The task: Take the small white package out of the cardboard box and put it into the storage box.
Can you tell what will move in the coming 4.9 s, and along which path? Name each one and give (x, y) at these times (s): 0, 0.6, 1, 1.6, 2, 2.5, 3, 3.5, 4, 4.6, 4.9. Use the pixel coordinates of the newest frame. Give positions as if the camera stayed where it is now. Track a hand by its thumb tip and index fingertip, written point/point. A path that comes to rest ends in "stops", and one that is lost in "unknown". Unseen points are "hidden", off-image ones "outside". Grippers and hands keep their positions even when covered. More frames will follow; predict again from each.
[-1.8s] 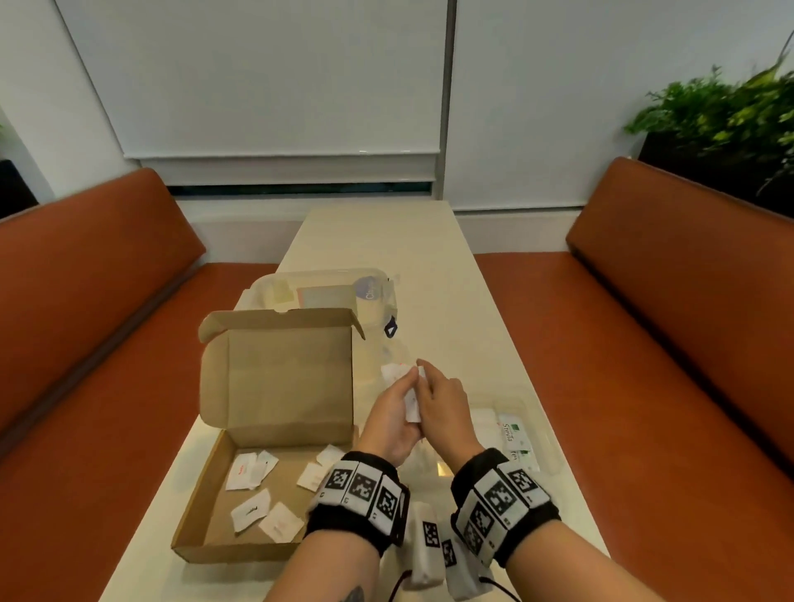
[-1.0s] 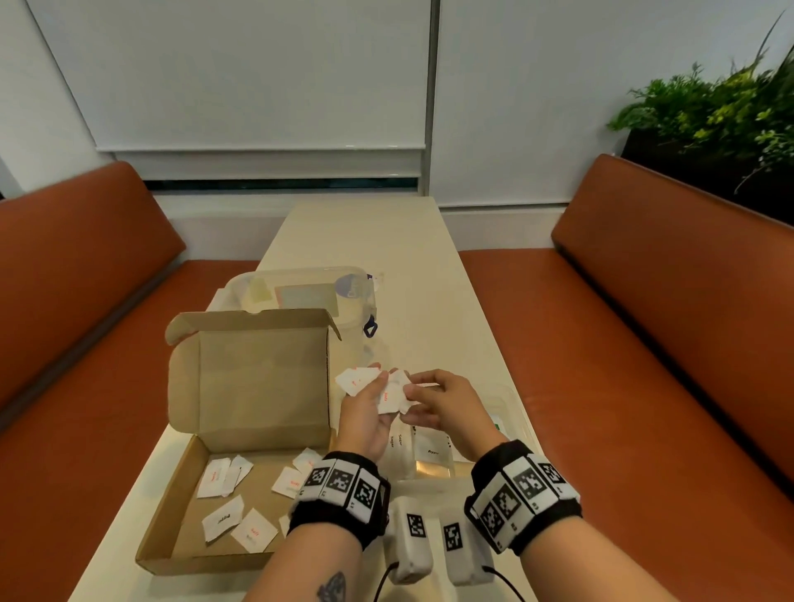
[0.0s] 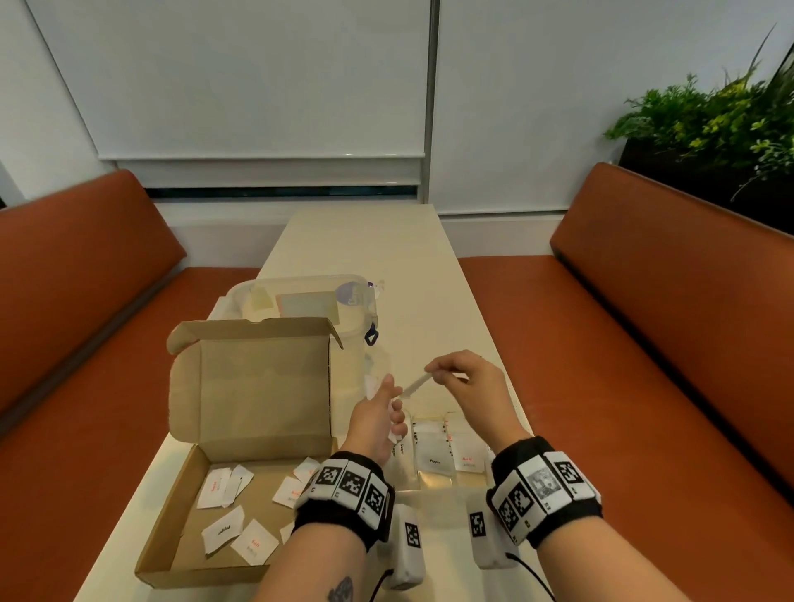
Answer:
bunch of small white packets: (376, 390) (361, 384) (365, 378) (355, 378) (356, 377) (356, 391) (359, 404) (369, 411) (366, 410) (409, 438) (409, 444)
thin white stick packet: (417, 384) (410, 377) (410, 387) (403, 389) (401, 439) (400, 457) hidden hidden hidden hidden hidden
left hand: (391, 377)/(402, 392) (389, 379)/(385, 377) (401, 381)/(390, 373) (390, 378)/(380, 373) (376, 370)/(377, 370) (386, 392)/(377, 382) (381, 411)/(371, 389) (384, 416)/(373, 395) (384, 407)/(381, 395) (420, 426)/(417, 413) (429, 435)/(419, 423)
right hand: (436, 372)/(425, 369) (433, 367)/(428, 364) (413, 378)/(413, 379) (409, 384)/(409, 385) (398, 440)/(406, 442) (394, 461)/(397, 423) (447, 414)/(445, 391) (505, 435)/(512, 403) (479, 418)/(484, 399) (438, 446)/(447, 434) (441, 458)/(450, 440)

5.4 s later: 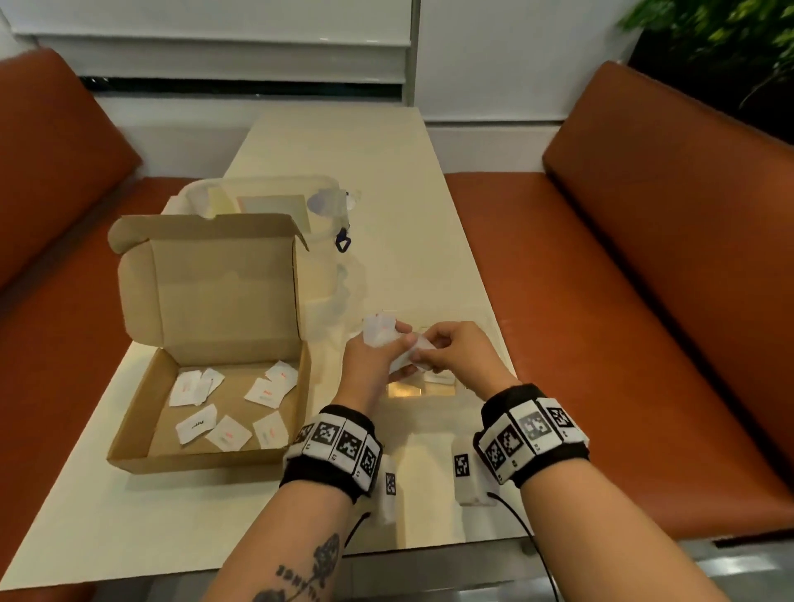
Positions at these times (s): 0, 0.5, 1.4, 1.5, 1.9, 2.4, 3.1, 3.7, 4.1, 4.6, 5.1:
bunch of small white packets: (382, 333) (357, 334) (367, 335) (367, 334) (371, 337) (377, 336) (372, 332) (376, 323) stops
small white packet: hidden hidden hidden hidden hidden hidden (405, 340) (413, 323) (439, 357) stops
left hand: (412, 338)/(406, 329) (374, 325)/(379, 324) (382, 331)/(387, 324) (382, 331)/(388, 326) (379, 331)/(388, 320) (393, 348)/(396, 322) (395, 336)/(391, 321) (404, 335)/(397, 317) (400, 329)/(395, 315) stops
right hand: (411, 354)/(418, 349) (441, 338)/(442, 343) (444, 373)/(447, 363) (442, 372)/(446, 366) (407, 335)/(415, 339) (406, 340)/(409, 342) (412, 328)/(410, 328) (423, 323)/(421, 317) (445, 347)/(448, 351) (439, 375)/(445, 366) (439, 374)/(452, 365)

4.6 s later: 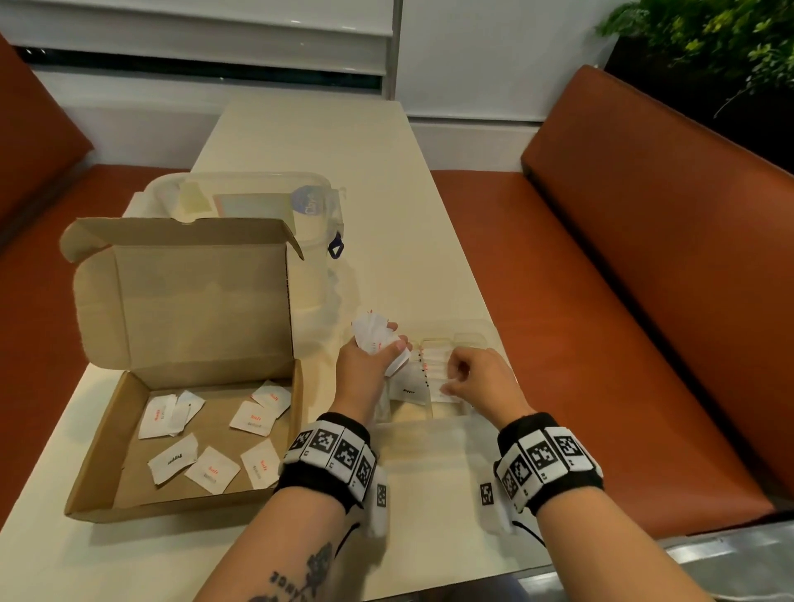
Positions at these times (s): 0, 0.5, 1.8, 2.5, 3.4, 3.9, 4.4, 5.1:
small white packet: hidden hidden (428, 349) (438, 377) (440, 377) hidden hidden hidden
small white packet: hidden hidden hidden hidden hidden (425, 346) (422, 358) (443, 381)
left hand: (404, 343)/(398, 328) (401, 340)/(401, 329) (407, 347)/(407, 332) (390, 323)/(396, 324) (387, 333)/(406, 331) (403, 345)/(402, 325) (401, 340)/(401, 323) (391, 337)/(391, 322)
right hand: (443, 391)/(451, 383) (442, 390)/(458, 382) (422, 344)/(421, 337) (441, 384)/(441, 384) (455, 388)/(459, 386) (402, 358)/(423, 347) (426, 346)/(424, 342) (443, 379)/(452, 379)

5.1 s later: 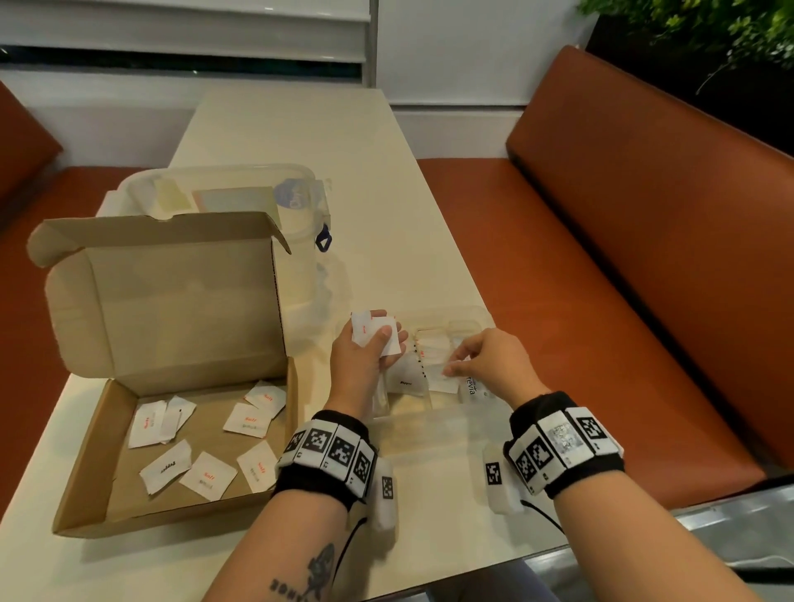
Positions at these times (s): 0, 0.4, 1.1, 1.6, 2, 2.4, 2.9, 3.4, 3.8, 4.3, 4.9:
bunch of small white packets: (375, 331) (375, 332) (378, 333) (383, 332) (371, 331) (373, 330) (375, 331) (375, 334) (376, 334) (382, 339) (389, 341)
small white packet: hidden hidden hidden hidden (403, 331) (410, 342) (412, 339) (436, 368) (434, 367) (433, 363) hidden
left hand: (386, 329)/(385, 314) (387, 329)/(386, 315) (389, 332)/(390, 317) (387, 321)/(398, 314) (380, 318)/(391, 309) (396, 331)/(396, 315) (390, 325)/(395, 316) (382, 320)/(390, 313) stops
right hand: (441, 369)/(450, 368) (443, 379)/(456, 370) (459, 370)/(454, 372) (406, 336)/(416, 344) (418, 328)/(415, 330) (414, 323)/(415, 326) (413, 338)/(417, 335) (440, 376)/(445, 375) (453, 381)/(450, 378) (446, 376)/(450, 373) (396, 355)/(404, 348)

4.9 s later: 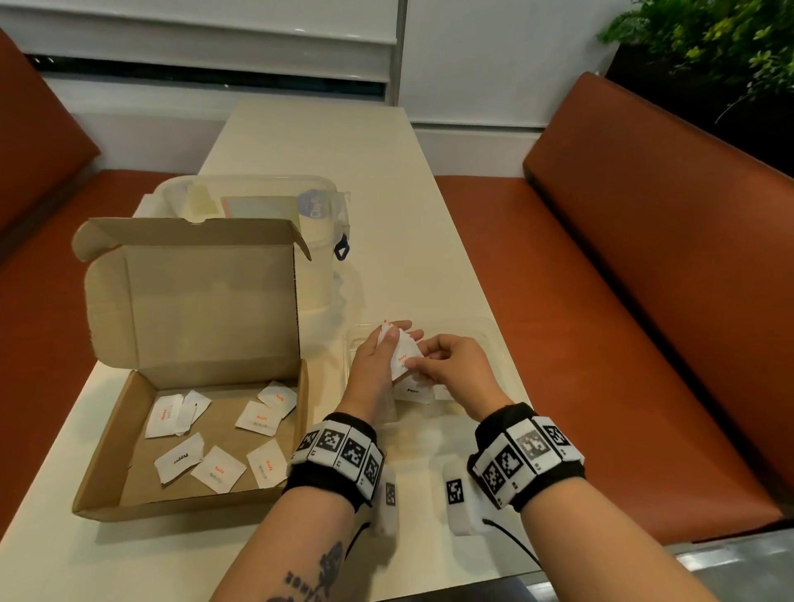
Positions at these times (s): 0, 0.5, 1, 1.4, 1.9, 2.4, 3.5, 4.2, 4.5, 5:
small white packet: hidden (424, 344) (429, 343) (419, 345) (427, 340) (429, 335) (440, 376) (441, 375) hidden hidden
left hand: (393, 328)/(411, 324) (415, 338)/(410, 335) (416, 336)/(412, 338) (409, 329)/(411, 328) (424, 341)/(420, 341) (423, 339)/(417, 340) (398, 327)/(410, 319) (391, 336)/(409, 320) (404, 338)/(395, 304) (402, 339)/(408, 314)
right hand: (406, 363)/(414, 357) (429, 346)/(438, 347) (437, 337)/(434, 338) (424, 349)/(429, 352) (438, 326)/(433, 327) (430, 337)/(440, 345) (453, 382)/(451, 386) (444, 381)/(448, 380) (406, 339)/(423, 348) (413, 346)/(424, 335)

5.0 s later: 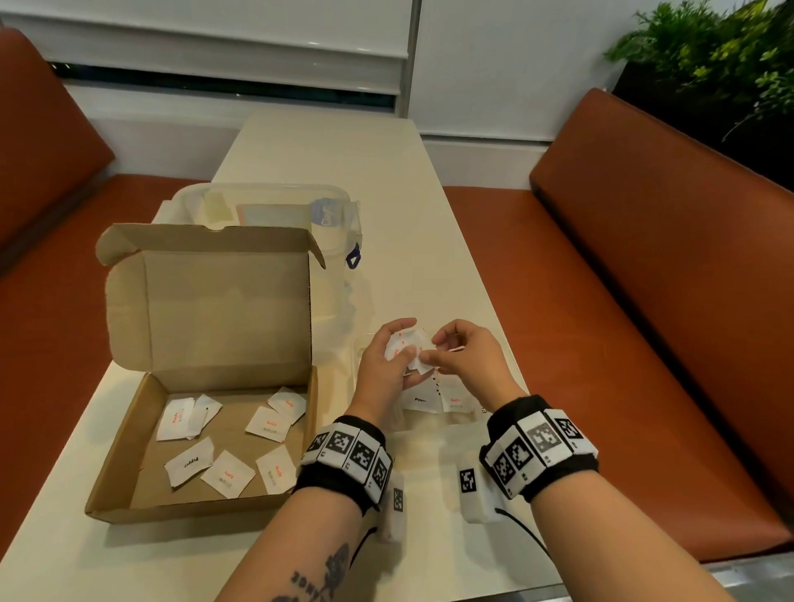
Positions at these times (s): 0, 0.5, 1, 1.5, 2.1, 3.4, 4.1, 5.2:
bunch of small white packets: (407, 348) (404, 354) (409, 358) (410, 358) (408, 355) (410, 349) (414, 354) (435, 340)
small white packet: hidden (430, 349) (437, 344) (434, 339) (431, 341) (447, 390) (446, 386) hidden
left hand: (412, 348)/(419, 323) (412, 349)/(426, 327) (422, 344)/(428, 343) (421, 340)/(424, 341) (426, 343)/(427, 343) (408, 347)/(419, 334) (406, 350)/(421, 337) (410, 334)/(423, 328)
right hand: (424, 355)/(434, 345) (442, 342)/(439, 338) (440, 326)/(442, 318) (437, 326)/(443, 322) (428, 340)/(432, 345) (462, 411)/(457, 409) (466, 389)/(462, 398) (446, 329)/(451, 322)

